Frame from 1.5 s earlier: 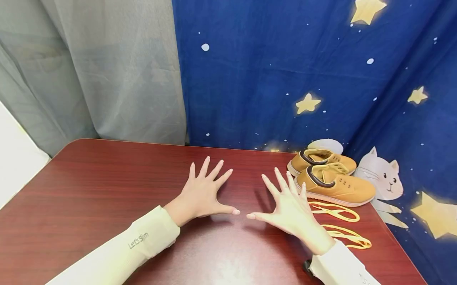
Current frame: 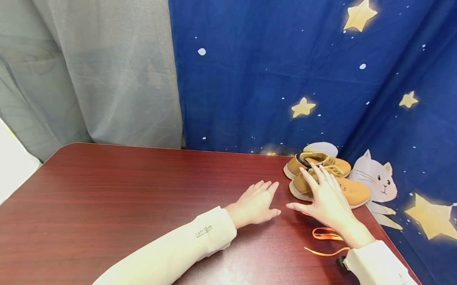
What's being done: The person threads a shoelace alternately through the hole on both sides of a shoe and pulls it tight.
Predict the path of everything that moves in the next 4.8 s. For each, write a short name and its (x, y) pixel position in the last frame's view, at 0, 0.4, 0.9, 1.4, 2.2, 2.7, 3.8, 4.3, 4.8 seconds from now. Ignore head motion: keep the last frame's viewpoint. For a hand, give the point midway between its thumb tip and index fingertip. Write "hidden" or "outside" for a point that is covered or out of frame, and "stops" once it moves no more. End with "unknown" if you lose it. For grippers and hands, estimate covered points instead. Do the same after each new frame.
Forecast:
tan leather shoe: (333, 188) (333, 188) (326, 183) (332, 182) (330, 184) (328, 183) (313, 185) (285, 185) (251, 186)
left hand: (275, 197) (282, 192) (291, 189) (299, 189) (302, 186) (302, 185) (283, 185) (255, 186) (223, 187)
right hand: (291, 187) (304, 181) (318, 181) (324, 180) (320, 186) (318, 186) (302, 186) (275, 186) (243, 187)

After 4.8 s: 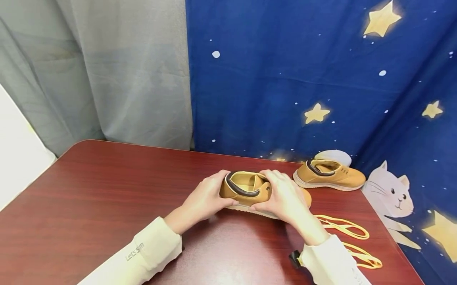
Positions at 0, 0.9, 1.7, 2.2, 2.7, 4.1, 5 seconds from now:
tan leather shoe: (261, 194) (218, 202) (218, 204) (223, 204) (228, 205) stops
yellow-orange shoelace: (361, 256) (361, 256) (361, 256) (361, 256) (361, 256) (323, 258) (302, 252)
left hand: (231, 191) (189, 197) (189, 202) (203, 193) (228, 201) (226, 205) (226, 208)
right hand: (251, 192) (210, 201) (208, 199) (251, 198) (295, 231) (322, 264) (258, 235)

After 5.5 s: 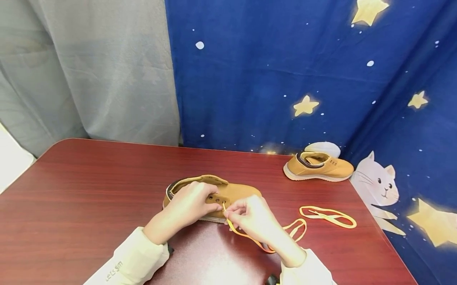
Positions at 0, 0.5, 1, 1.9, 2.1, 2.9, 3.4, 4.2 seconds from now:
yellow-orange shoelace: (266, 248) (263, 247) (262, 247) (260, 245) (260, 245) (255, 237) (251, 234) (238, 228)
left hand: (215, 205) (214, 208) (214, 201) (217, 209) (218, 208) (220, 195) (226, 196) (223, 185)

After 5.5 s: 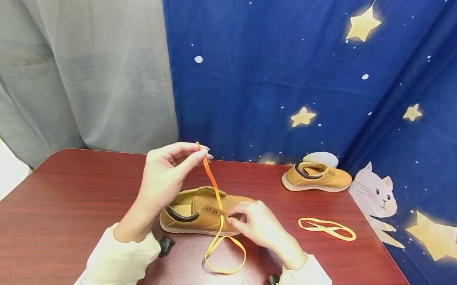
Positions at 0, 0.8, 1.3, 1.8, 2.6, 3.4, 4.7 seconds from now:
left hand: (201, 153) (227, 180) (226, 190) (215, 197) (212, 198) (207, 189) (206, 188)
right hand: (223, 219) (219, 198) (220, 197) (217, 192) (218, 189) (222, 172) (233, 143)

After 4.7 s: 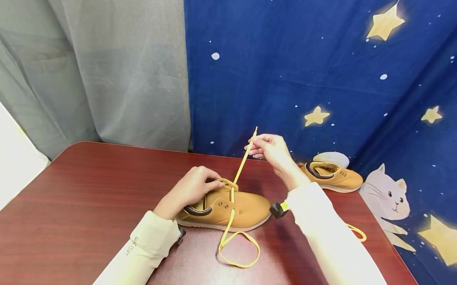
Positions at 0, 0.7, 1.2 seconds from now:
right hand: (246, 141) (256, 118) (250, 128)

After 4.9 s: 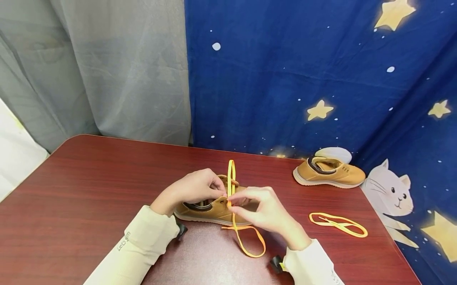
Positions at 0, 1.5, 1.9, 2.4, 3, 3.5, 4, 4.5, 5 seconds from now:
left hand: (218, 198) (203, 170) (195, 158) (190, 150) (201, 153) (199, 152) (190, 140) (196, 159) (198, 166)
right hand: (226, 206) (230, 206) (231, 205) (231, 205) (231, 205) (231, 204) (232, 204) (236, 204) (252, 227)

